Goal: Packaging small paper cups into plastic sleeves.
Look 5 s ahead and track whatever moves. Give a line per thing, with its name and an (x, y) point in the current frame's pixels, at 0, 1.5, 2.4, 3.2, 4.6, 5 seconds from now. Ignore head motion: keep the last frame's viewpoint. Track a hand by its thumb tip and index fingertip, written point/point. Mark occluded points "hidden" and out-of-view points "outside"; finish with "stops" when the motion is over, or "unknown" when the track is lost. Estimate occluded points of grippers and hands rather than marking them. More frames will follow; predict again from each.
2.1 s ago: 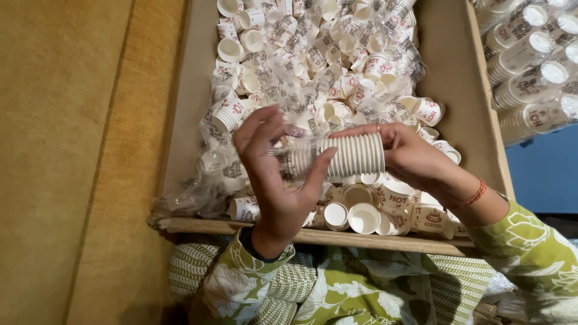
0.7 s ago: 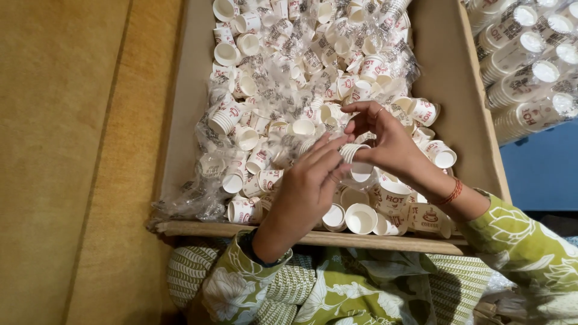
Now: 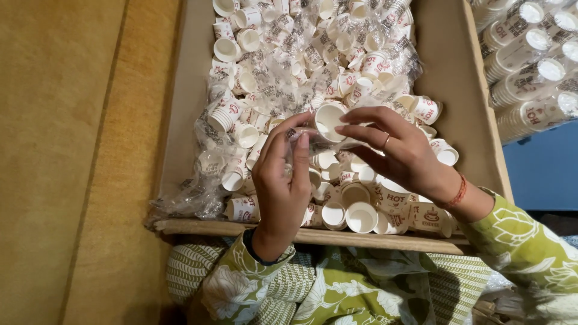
first stack of paper cups: (327, 126) (343, 155) (327, 157) (355, 140) outside outside
clear plastic sleeve: (314, 140) (362, 149) (327, 154) (351, 137) outside outside
left hand: (302, 136)/(306, 119) (365, 180)/(308, 112) (348, 177)/(333, 147) (302, 137)/(291, 135) (353, 146)/(349, 138) (356, 149)/(351, 142)
right hand: (348, 156)/(341, 130) (403, 120)/(406, 107) (346, 178)/(345, 158) (359, 184)/(371, 129) (538, 109)/outside (511, 93)/outside

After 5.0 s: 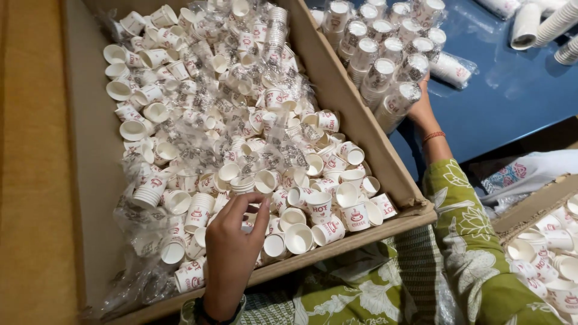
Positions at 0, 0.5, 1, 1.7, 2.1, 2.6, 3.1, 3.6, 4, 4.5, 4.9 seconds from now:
second stack of paper cups: hidden hidden hidden (248, 202) (252, 210) (227, 206) (231, 206) (228, 202) (225, 197) (226, 197) (248, 209)
white paper cup with red print: hidden hidden (297, 248) (297, 248) (297, 248) (297, 248) (302, 245) (257, 194) (258, 175) (252, 183) (251, 207)
white paper cup with red print: hidden hidden hidden hidden hidden hidden (281, 234) (227, 180) (236, 187) (229, 191) hidden
left hand: (266, 204)/(260, 199) (271, 217)/(258, 213) (269, 231)/(251, 231) (254, 220)/(232, 192) (265, 220)/(236, 177) (239, 213)/(221, 194) (242, 217)/(223, 193) (239, 218)/(208, 177) (236, 212)/(207, 182) (237, 215)/(209, 179) (243, 228)/(233, 182)
right hand: (388, 93)/(428, 59) (425, 78)/(440, 50) (267, 182)/(268, 175) (261, 178)/(251, 171) (253, 192)/(246, 184) (298, 246)/(269, 250) (297, 242)/(268, 246) (268, 183)/(227, 187) (258, 184)/(233, 176) (253, 189)/(234, 179) (260, 203)/(225, 159)

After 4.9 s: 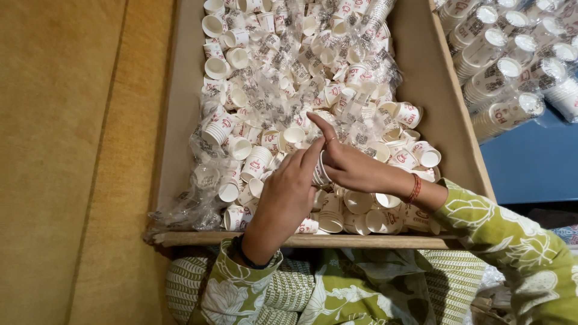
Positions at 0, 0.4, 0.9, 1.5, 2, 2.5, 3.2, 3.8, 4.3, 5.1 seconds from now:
second stack of paper cups: (318, 170) (281, 146) (277, 159) (298, 165) (301, 165) (280, 152) (208, 158) (222, 168) (230, 167) (219, 137)
left hand: (307, 185)/(317, 138) (297, 159)/(286, 132) (289, 172)/(277, 135) (314, 188)/(301, 138) (315, 187)/(300, 130) (288, 167)/(275, 128) (222, 164)/(201, 134) (234, 182)/(220, 152) (240, 177)/(218, 152) (230, 157)/(206, 117)
right hand: (328, 168)/(312, 115) (315, 181)/(293, 172) (336, 156)/(328, 153) (328, 167)/(333, 163) (329, 169)/(320, 160) (374, 52)/(389, 54) (359, 107)/(312, 102) (308, 146)/(280, 144) unknown

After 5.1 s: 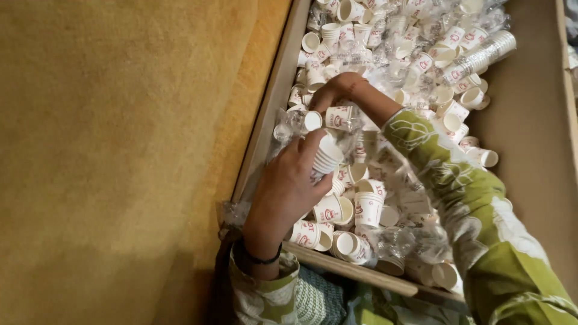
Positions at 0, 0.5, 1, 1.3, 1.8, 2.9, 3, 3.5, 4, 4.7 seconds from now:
second stack of paper cups: (324, 156) (389, 183) (408, 226) (409, 223) (405, 224) (399, 208) (401, 210) (404, 225) (404, 201) (416, 213)
short stack of paper cups: hidden (423, 137) (458, 202) (463, 209) (450, 217) (432, 228) (456, 224) (449, 239) (480, 224) (495, 226)
left hand: (328, 178)/(318, 135) (392, 204)/(403, 154) (413, 249)/(422, 183) (414, 249)/(430, 189) (406, 252)/(440, 186) (379, 222)/(415, 171) (373, 221)/(413, 169) (383, 235)/(436, 183) (377, 217)/(409, 153) (394, 235)/(422, 186)
right hand: (312, 120)/(317, 119) (438, 170)/(422, 163) (484, 223)/(499, 209) (482, 236)/(490, 222) (462, 239)/(476, 232) (445, 230)/(441, 223) (466, 219)/(464, 212) (470, 226)/(471, 226) (509, 218)/(499, 215) (514, 210)/(519, 202)

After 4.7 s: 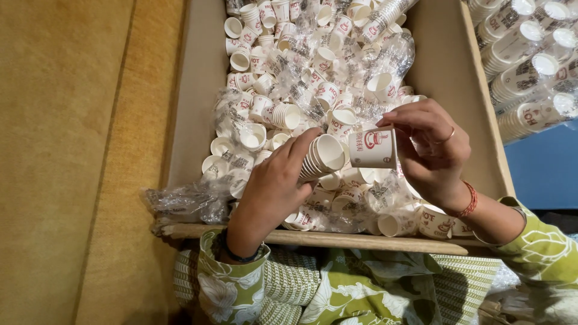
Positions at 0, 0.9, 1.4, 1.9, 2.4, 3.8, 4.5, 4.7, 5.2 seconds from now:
second stack of paper cups: (319, 158) (307, 160) (310, 164) (312, 167) (313, 155) (316, 156) (308, 137) (309, 135) (303, 143)
short stack of paper cups: (373, 148) (336, 127) (321, 158) hidden hidden hidden hidden hidden hidden
few nested paper cups: hidden hidden hidden hidden hidden hidden hidden (329, 167) (348, 119)
left hand: (306, 185)/(316, 131) (298, 184)/(302, 132) (302, 191)/(315, 134) (301, 189)/(308, 142) (305, 183)/(304, 137) (300, 179)/(306, 134) (309, 165)/(294, 107) (308, 166)/(294, 108) (290, 169)/(291, 119)
right hand: (388, 130)/(382, 119) (358, 141)/(352, 135) (352, 144)/(344, 136) (353, 168)/(352, 144) (344, 162)/(336, 114) (346, 161)/(343, 142) (330, 173)/(318, 141) (335, 185)/(308, 167) (373, 130)/(375, 108)

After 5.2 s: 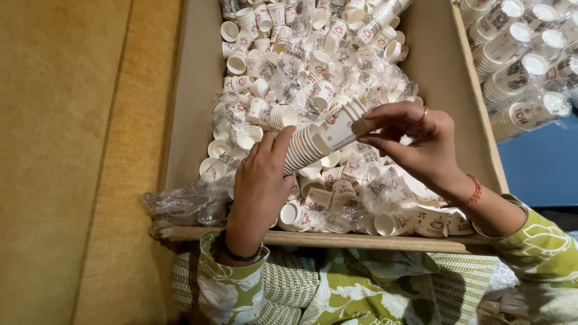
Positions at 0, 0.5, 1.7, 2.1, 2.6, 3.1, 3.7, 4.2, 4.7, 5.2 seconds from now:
second stack of paper cups: (300, 150) (297, 150) (293, 127) (311, 150) (323, 171) (304, 143) (302, 149) (302, 148) (285, 140) (320, 155)
white paper cup with red print: hidden hidden (326, 161) (365, 128) (347, 169) hidden hidden hidden hidden hidden
white paper cup with red print: hidden hidden hidden hidden hidden hidden hidden hidden (340, 108) (351, 148)
left hand: (287, 176)/(287, 127) (288, 177)/(286, 129) (294, 158)/(272, 107) (297, 179)/(288, 118) (298, 191)/(309, 142) (294, 172)/(283, 131) (279, 177)/(277, 150) (287, 176)/(277, 143) (265, 164)/(262, 138) (290, 176)/(299, 140)
right hand: (368, 138)/(369, 115) (366, 142)/(363, 135) (330, 157)/(324, 151) (381, 115)/(379, 111) (347, 150)/(341, 142) (347, 142)/(334, 140) (349, 150)/(349, 147) (331, 154)/(330, 141) (357, 123)/(351, 121) (352, 143)/(342, 116)

